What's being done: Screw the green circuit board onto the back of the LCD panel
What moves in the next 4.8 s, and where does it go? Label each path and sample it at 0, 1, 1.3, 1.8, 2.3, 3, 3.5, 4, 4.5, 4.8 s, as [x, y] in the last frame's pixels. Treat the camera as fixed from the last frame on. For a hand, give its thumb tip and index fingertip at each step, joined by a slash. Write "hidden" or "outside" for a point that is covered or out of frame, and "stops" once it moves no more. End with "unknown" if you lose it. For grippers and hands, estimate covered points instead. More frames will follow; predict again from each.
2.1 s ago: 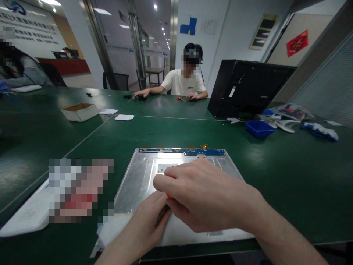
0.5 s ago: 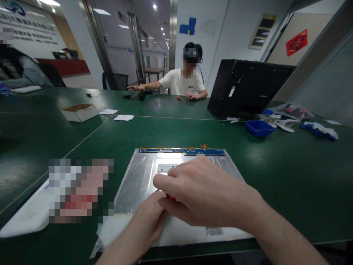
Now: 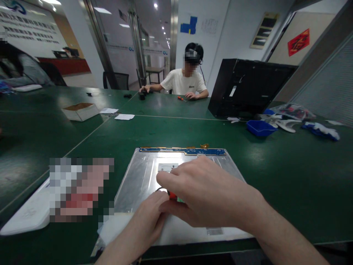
left hand: [166, 208]/[175, 205] [165, 210]/[177, 204] [164, 209]/[180, 200] [167, 209]/[172, 215] [166, 209]/[170, 214] unknown
right hand: [167, 202]/[172, 194] [168, 200]/[167, 195] [168, 200]/[167, 195] [168, 201]/[170, 195] [168, 200]/[171, 194] [172, 199]/[169, 194] [170, 197]/[171, 192] stops

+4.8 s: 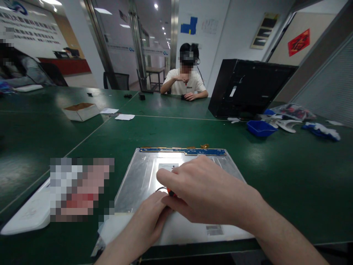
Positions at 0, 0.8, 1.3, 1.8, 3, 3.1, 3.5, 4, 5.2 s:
orange and black screwdriver: [170, 192] [170, 192] [170, 192] [172, 193] [216, 147] [217, 143] [214, 152] [215, 155] [214, 152]
left hand: [167, 208]/[171, 216] [168, 207]/[171, 214] [168, 206]/[176, 206] [167, 207]/[175, 205] [163, 193]/[165, 187] [163, 183]/[166, 179] [176, 167]/[176, 165] [178, 164]/[176, 168] [209, 180]/[209, 178]
right hand: [171, 196]/[172, 190] [171, 195]/[171, 192] [171, 195]/[171, 192] [168, 194]/[173, 189] [216, 148]/[222, 143] [220, 144]/[219, 141] [217, 153]/[213, 149] [216, 156]/[212, 153] [217, 155]/[215, 152]

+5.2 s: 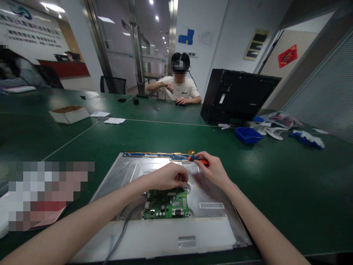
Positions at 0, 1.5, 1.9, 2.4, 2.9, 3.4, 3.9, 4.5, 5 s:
orange and black screwdriver: [194, 159] [195, 158] [202, 151] [203, 166] [200, 167] [194, 169] [187, 164] [194, 169] [191, 168]
right hand: [196, 162]/[195, 158] [197, 161]/[201, 155] [206, 153]/[212, 148] [203, 160]/[207, 146] [198, 167]/[202, 150] [191, 171]/[193, 153] [181, 168]/[183, 151] [187, 171]/[194, 153] [189, 172]/[193, 153]

